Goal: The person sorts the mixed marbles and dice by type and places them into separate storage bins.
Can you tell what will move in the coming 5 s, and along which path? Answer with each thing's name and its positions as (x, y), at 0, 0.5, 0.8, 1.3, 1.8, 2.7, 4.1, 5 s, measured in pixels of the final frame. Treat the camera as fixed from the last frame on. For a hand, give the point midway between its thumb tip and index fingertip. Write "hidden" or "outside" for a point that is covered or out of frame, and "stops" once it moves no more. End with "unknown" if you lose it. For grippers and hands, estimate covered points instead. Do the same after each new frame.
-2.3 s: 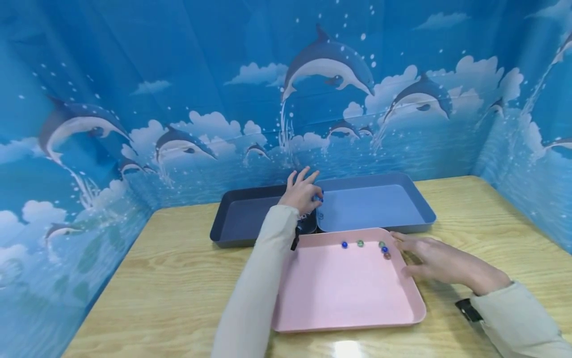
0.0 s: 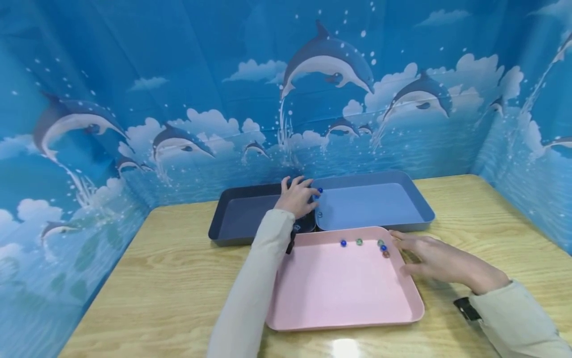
blue glass marble: (343, 243) (343, 243) (343, 243) (343, 243) (343, 243) (344, 243) (348, 230) (326, 202)
left hand: (319, 200) (320, 204) (323, 208) (334, 218) (345, 232) (345, 244) (350, 234) (327, 207)

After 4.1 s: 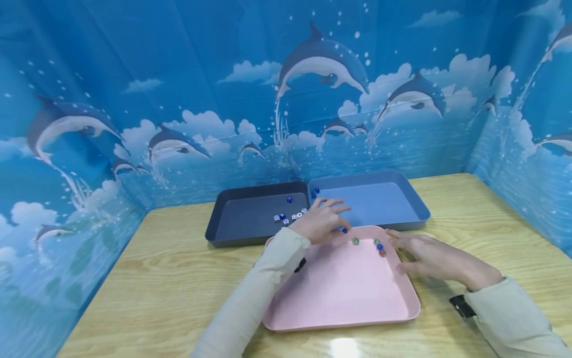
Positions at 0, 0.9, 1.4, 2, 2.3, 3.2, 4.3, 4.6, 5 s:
blue glass marble: (344, 230) (323, 202) (318, 198) (315, 195) (315, 194) (314, 202) hidden hidden hidden
left hand: (346, 233) (324, 207) (320, 202) (317, 200) (317, 197) (323, 190) (356, 225) (359, 235) (359, 240)

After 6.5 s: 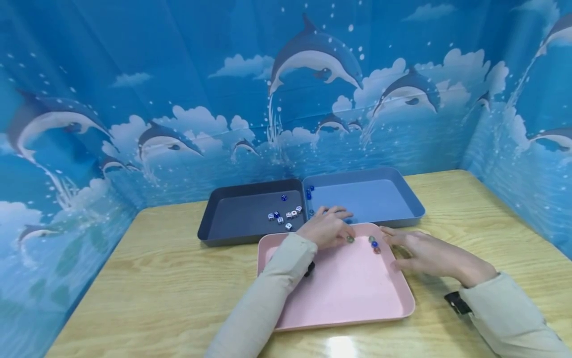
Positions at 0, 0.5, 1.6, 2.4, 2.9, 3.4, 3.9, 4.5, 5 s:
green glass marble: (350, 240) (348, 240) (329, 198) (315, 190) (310, 199) hidden hidden hidden hidden
left hand: (350, 242) (348, 244) (330, 200) (317, 193) (315, 189) (316, 190) (341, 201) (366, 231) (375, 241)

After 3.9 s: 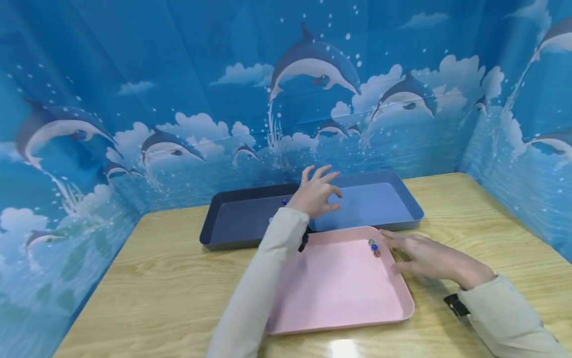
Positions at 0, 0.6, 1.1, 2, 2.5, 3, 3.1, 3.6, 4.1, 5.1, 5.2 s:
green glass marble: (371, 242) (371, 242) (371, 242) (369, 241) (366, 238) (359, 225) (356, 220) (333, 204) (322, 200) hidden hidden
left hand: (341, 204) (365, 233) (374, 244) (368, 242) (368, 241) (362, 226) (358, 222) (334, 207) (322, 202) (319, 194) (319, 194)

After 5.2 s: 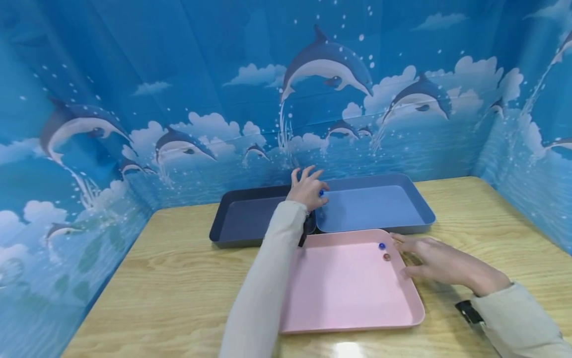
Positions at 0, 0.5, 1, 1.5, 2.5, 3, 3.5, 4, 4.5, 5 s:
blue glass marble: (382, 246) (382, 246) (382, 246) (382, 246) (382, 246) (382, 246) (378, 245) (376, 235) (370, 223) (354, 213)
left hand: (328, 195) (330, 196) (362, 204) (375, 223) (386, 245) (384, 251) (383, 249) (379, 240) (372, 227) (356, 217)

